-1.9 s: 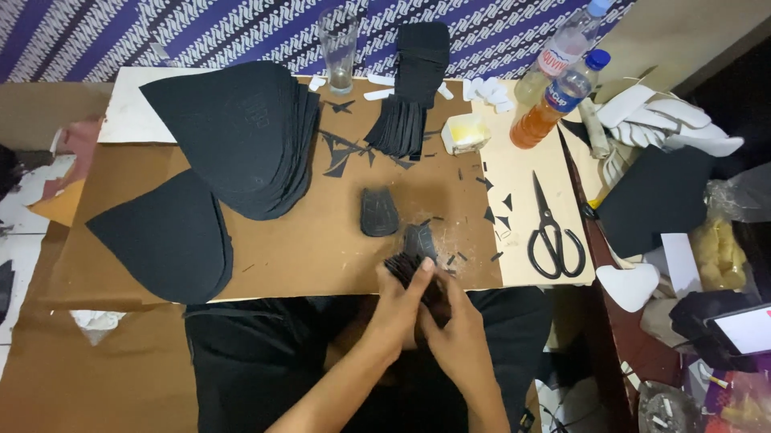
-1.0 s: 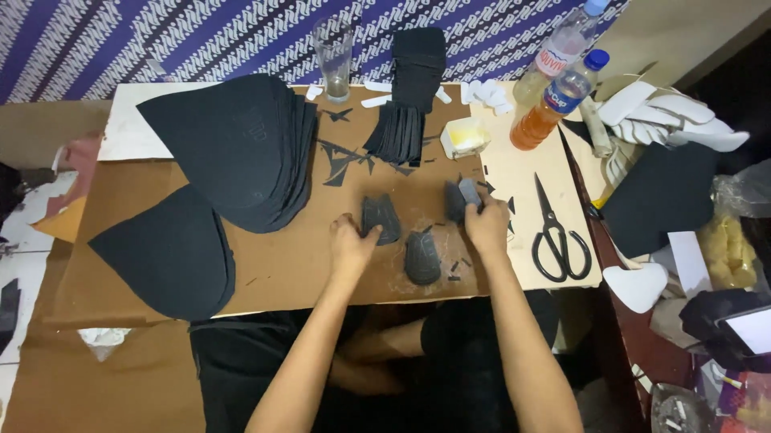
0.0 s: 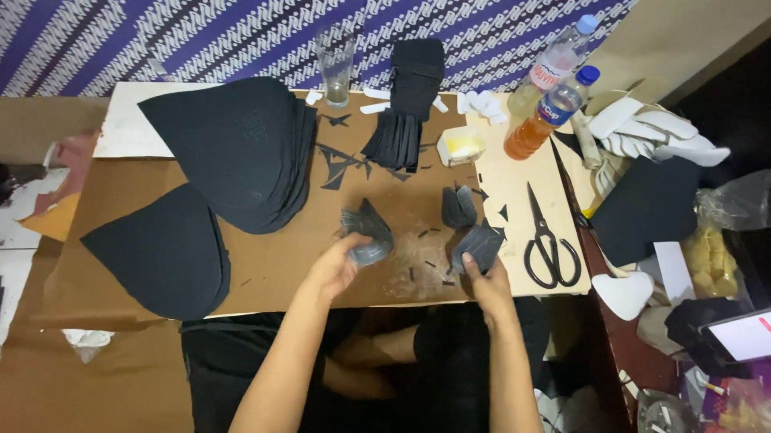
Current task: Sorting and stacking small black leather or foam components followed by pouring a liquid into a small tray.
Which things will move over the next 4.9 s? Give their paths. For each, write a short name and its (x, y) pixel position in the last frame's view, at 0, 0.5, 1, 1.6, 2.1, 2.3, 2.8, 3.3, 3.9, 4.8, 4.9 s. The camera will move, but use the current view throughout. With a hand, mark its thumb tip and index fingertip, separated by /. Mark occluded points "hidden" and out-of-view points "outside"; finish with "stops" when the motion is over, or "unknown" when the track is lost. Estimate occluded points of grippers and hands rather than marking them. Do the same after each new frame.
small stack of black notched pieces: (367, 233) (386, 238) (388, 226) (418, 240) (421, 242) (419, 249) (417, 288) (425, 294) (428, 266) (405, 216) (405, 216)
small stack of black notched pieces: (478, 247) (467, 256) (494, 240) (501, 244) stops
left hand: (371, 238)/(367, 225) (385, 250)/(381, 233) (395, 231)/(383, 217) (422, 245)/(415, 234) (419, 249)/(418, 219) (428, 256)/(420, 246) (400, 237)/(428, 271) (400, 255)/(409, 280) (429, 268)/(432, 268) (406, 223)/(384, 205) (406, 223)/(382, 201)
right hand: (467, 251)/(481, 247) (454, 259)/(466, 250) (492, 249)/(507, 242) (413, 251)/(423, 234) (429, 268)/(433, 229) (417, 261)/(420, 238) (415, 295)/(416, 295) (422, 325)/(422, 311) (426, 293)/(424, 277) (461, 217)/(472, 210) (461, 218)/(472, 211)

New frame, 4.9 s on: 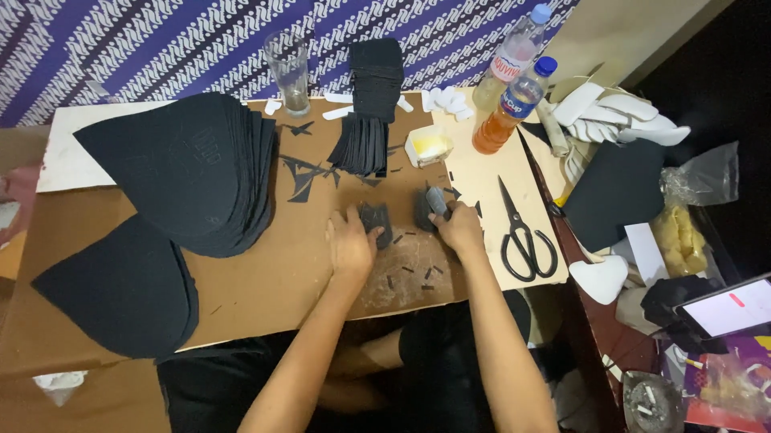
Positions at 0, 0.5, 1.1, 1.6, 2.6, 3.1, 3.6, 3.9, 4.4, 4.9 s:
small stack of black notched pieces: (430, 208) (425, 209) (431, 201) (414, 198) stops
small stack of black notched pieces: (376, 224) (369, 223) (373, 223) (375, 223) (374, 228) (374, 225) (374, 225) (375, 221) (381, 207) (368, 203)
small stack of black notched pieces: (468, 252) (468, 252) hidden hidden (470, 231) (460, 214) (453, 201) (447, 198) (432, 190) (465, 188)
left hand: (379, 229)/(353, 209) (402, 215)/(399, 204) (408, 203)/(382, 182) (375, 227)/(353, 220) (377, 232)/(362, 222) (382, 228)/(364, 215) (380, 228)/(363, 216) (386, 221)/(361, 207) (377, 204)/(377, 201) (371, 200)/(354, 197)
right hand: (435, 219)/(446, 210) (426, 217)/(440, 206) (423, 213)/(434, 198) (412, 204)/(427, 196) (469, 236)/(479, 230) (454, 218)/(453, 211) (470, 193)/(448, 193) (449, 201)/(441, 192) (435, 190)/(434, 178) (468, 194)/(469, 183)

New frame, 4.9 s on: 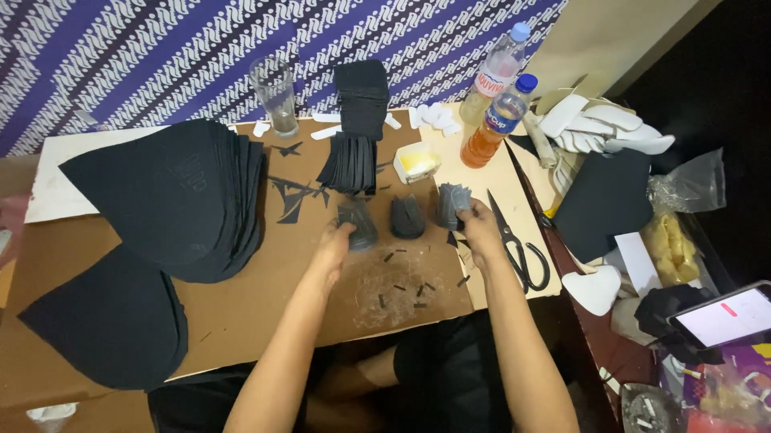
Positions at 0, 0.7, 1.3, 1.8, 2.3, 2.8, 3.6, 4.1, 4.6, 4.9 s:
small white plastic tray: (416, 162) (416, 162) (419, 163) (401, 255) (377, 286) stops
blue-labelled bottle of orange liquid: (498, 124) (498, 124) (498, 124) (498, 124) (498, 124) (500, 130) (434, 361) (415, 403) (408, 396) (425, 375)
dark blue bottle cap: (526, 83) (526, 83) (526, 83) (526, 83) (526, 83) (530, 93) (435, 348) outside (386, 426) (335, 344)
left hand: (359, 221)/(343, 218) (359, 218)/(345, 213) (347, 242)/(336, 235) (330, 274)/(334, 259) (335, 276)/(340, 270) (344, 293)/(338, 266) (379, 361)/(385, 306) outside/(425, 407) (413, 414)/(403, 373) (352, 340)/(353, 317)
right hand: (458, 210)/(458, 199) (461, 212)/(468, 199) (408, 181)/(446, 159) (389, 284)/(425, 226) (436, 218)/(458, 205) (483, 123)/(517, 103) (413, 386)/(431, 331) outside/(401, 354) (381, 403)/(402, 358) (398, 389)/(426, 344)

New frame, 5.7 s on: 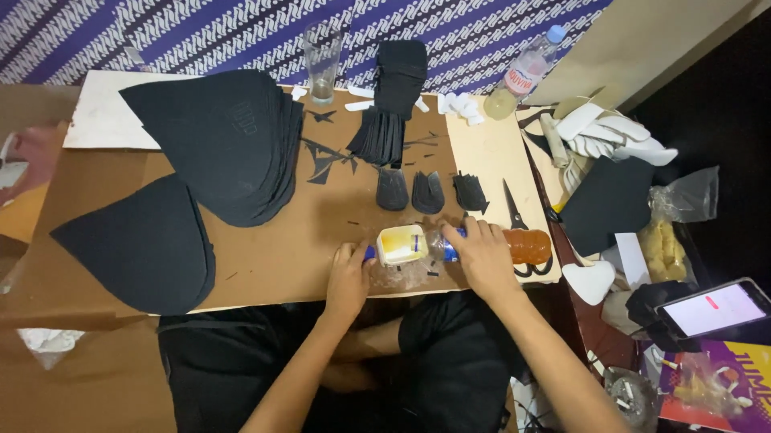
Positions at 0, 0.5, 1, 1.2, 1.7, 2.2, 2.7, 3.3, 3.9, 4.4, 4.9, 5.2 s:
blue-labelled bottle of orange liquid: (492, 245) (485, 241) (485, 238) (485, 238) (487, 237) (487, 234) (485, 234) (485, 233) (485, 233) (477, 247) (454, 260) (454, 290)
right hand: (460, 241)/(445, 229) (461, 239)/(441, 225) (460, 239)/(439, 221) (455, 245)/(441, 221) (458, 243)/(441, 221) (457, 246)/(442, 222) (454, 254)/(440, 220) (453, 254)/(438, 220) (456, 251)/(439, 220) (452, 262)/(444, 225) (426, 272)/(445, 230) (428, 304)/(445, 262)

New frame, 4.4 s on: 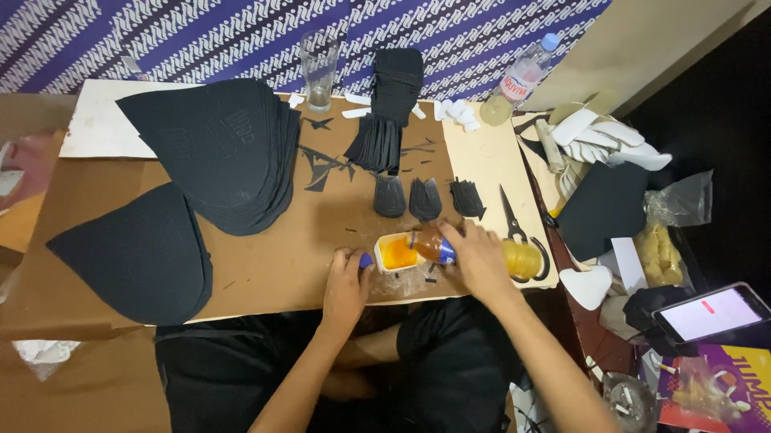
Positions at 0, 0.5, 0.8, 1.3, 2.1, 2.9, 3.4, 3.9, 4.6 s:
blue-labelled bottle of orange liquid: (475, 253) (451, 267) (451, 297) (444, 283) (479, 271) (480, 263) (440, 295) (458, 277) (447, 306)
right hand: (450, 268)/(441, 231) (424, 278)/(442, 236) (426, 311)/(442, 268) (418, 292)/(446, 261) (455, 269)/(443, 248) (459, 262)/(445, 243) (408, 293)/(433, 266) (420, 280)/(459, 245) (410, 320)/(428, 270)

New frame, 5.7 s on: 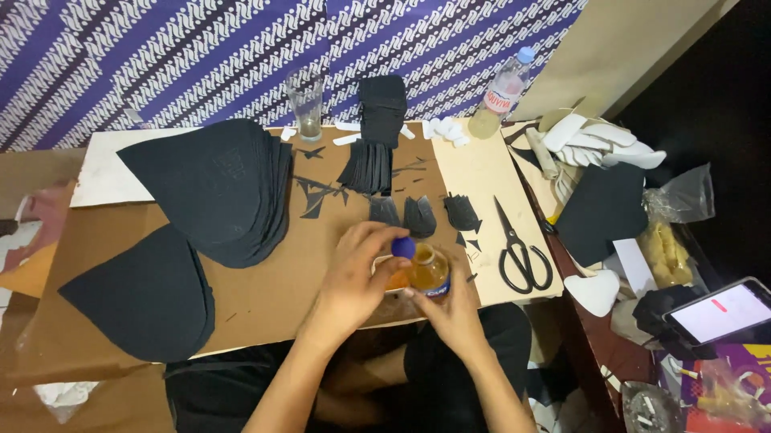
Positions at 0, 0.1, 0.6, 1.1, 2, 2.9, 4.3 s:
small white plastic tray: (395, 277) (395, 277) (395, 277) (395, 277) (395, 277) (401, 270) (445, 265)
blue-labelled bottle of orange liquid: (429, 273) (427, 276) (429, 285) (431, 283) (479, 216) (463, 119) (456, 119)
dark blue bottle cap: (404, 247) (410, 249) (417, 266) (427, 261) (499, 174) (482, 84) (476, 82)
left hand: (406, 260)/(407, 233) (408, 256)/(415, 236) (412, 273)/(422, 254) (428, 276)/(418, 241) (348, 238)/(354, 224) (411, 306)/(377, 274) (209, 212)/(165, 223)
right hand: (394, 289)/(431, 246) (405, 295)/(430, 251) (409, 306)/(433, 255) (410, 306)/(442, 256) (465, 235)/(489, 180) (447, 125)/(487, 107) (435, 294)/(456, 266)

